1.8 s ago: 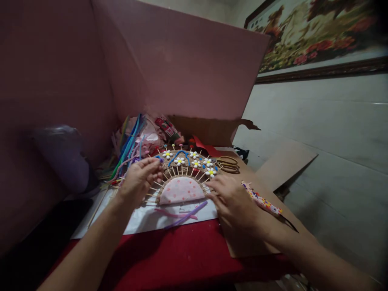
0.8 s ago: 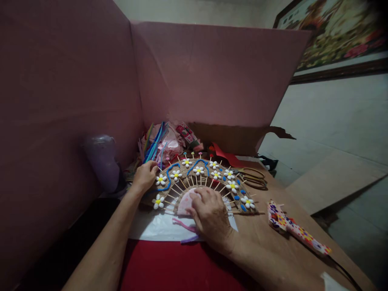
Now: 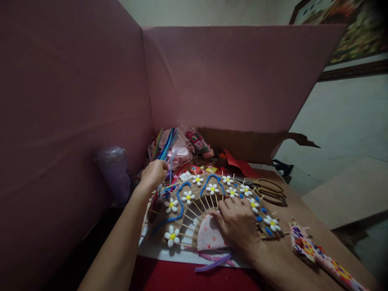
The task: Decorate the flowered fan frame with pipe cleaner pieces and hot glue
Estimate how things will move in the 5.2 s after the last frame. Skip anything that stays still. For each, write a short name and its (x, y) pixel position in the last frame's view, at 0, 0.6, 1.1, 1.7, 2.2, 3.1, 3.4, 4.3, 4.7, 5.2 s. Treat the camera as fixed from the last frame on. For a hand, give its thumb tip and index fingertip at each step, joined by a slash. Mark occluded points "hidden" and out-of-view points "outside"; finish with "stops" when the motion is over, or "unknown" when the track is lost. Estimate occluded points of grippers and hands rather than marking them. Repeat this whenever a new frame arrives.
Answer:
flowered fan frame: (215, 205) (212, 202) (212, 202) (212, 202) (214, 202) (242, 205) stops
left hand: (167, 171)/(169, 172) (173, 182)/(176, 182) (173, 185)/(176, 185) unknown
right hand: (211, 209)/(221, 211) (214, 205)/(223, 212) (214, 205)/(223, 212) (214, 205)/(223, 212) (214, 205)/(223, 211) (217, 208)/(213, 211) (218, 206)/(215, 212) (217, 206)/(219, 213) (217, 208)/(221, 213) (218, 205)/(222, 212)

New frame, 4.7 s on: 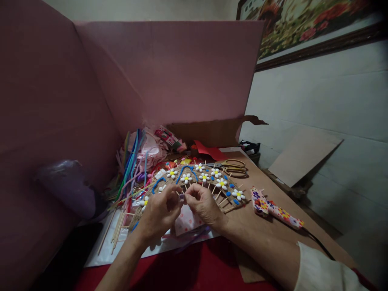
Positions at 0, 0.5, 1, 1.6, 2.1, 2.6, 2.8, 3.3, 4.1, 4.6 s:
small purple pipe cleaner piece: (182, 196) (182, 196) (182, 195) (179, 196) (177, 196) (147, 173) (141, 167) hidden hidden hidden
left hand: (181, 203)/(183, 195) (181, 197)/(174, 186) (181, 196)/(174, 187) (179, 195)/(170, 186) (177, 195)/(168, 185) (150, 172)/(139, 164) (147, 169)/(141, 161) (141, 183)/(141, 174) (139, 186)/(141, 179) (139, 186)/(142, 179)
right hand: (182, 196)/(187, 199) (182, 193)/(188, 198) (182, 193)/(188, 199) (182, 194)/(182, 200) (183, 196)/(180, 202) (183, 197)/(181, 202) (182, 198)/(182, 205) (182, 202)/(181, 208) stops

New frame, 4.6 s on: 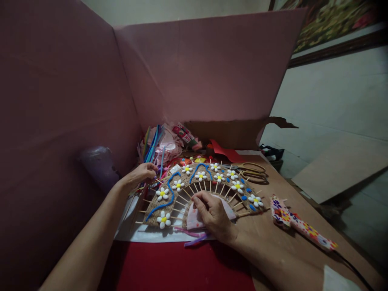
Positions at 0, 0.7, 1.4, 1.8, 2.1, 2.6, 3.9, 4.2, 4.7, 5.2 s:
left hand: (156, 176)/(159, 171) (156, 177)/(159, 171) (156, 177)/(160, 171) (155, 176)/(159, 172) (155, 163)/(152, 160) (149, 154)/(151, 158) (146, 174)/(142, 170) (151, 181)/(149, 173) (153, 180)/(150, 174) (154, 180)/(151, 176)
right hand: (195, 199)/(193, 204) (195, 199)/(193, 204) (195, 199)/(193, 204) (195, 199)/(193, 205) (195, 200)/(193, 205) (194, 201)/(192, 206) (193, 206)/(191, 212) stops

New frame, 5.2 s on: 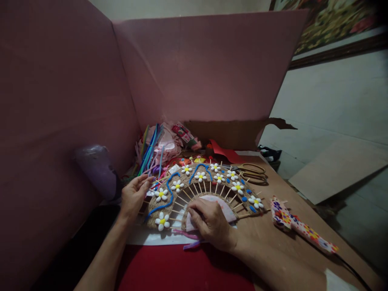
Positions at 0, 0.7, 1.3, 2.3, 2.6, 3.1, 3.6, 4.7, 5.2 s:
left hand: (152, 180)/(149, 176) (151, 181)/(148, 176) (153, 180)/(150, 176) (153, 180)/(151, 177) (153, 180)/(151, 176) (153, 180)/(151, 176) (153, 180)/(150, 177) (137, 166)/(134, 161) (138, 158)/(137, 160)

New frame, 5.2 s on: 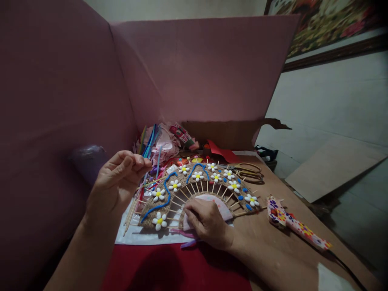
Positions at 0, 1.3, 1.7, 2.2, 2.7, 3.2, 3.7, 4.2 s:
left hand: (135, 157)/(134, 160) (182, 178)/(178, 188) (195, 186)/(201, 192) (189, 186)/(197, 194) (180, 181)/(188, 187) (192, 190)/(209, 207) (208, 208)/(210, 213) (201, 204)/(201, 208)
right hand: (188, 211)/(185, 214) (201, 210)/(199, 220) (202, 198)/(202, 191) (194, 228)/(193, 226) (175, 246)/(175, 250) (209, 195)/(209, 199) (206, 193)/(209, 198) (201, 197)/(201, 204)

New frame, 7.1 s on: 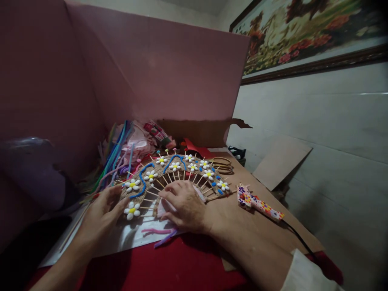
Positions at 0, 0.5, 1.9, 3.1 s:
flowered fan frame: (175, 180) (174, 180) (173, 183) (174, 191)
right hand: (161, 219)/(159, 196) (165, 198)/(164, 189) (258, 202)/(256, 180) (228, 185)/(222, 178)

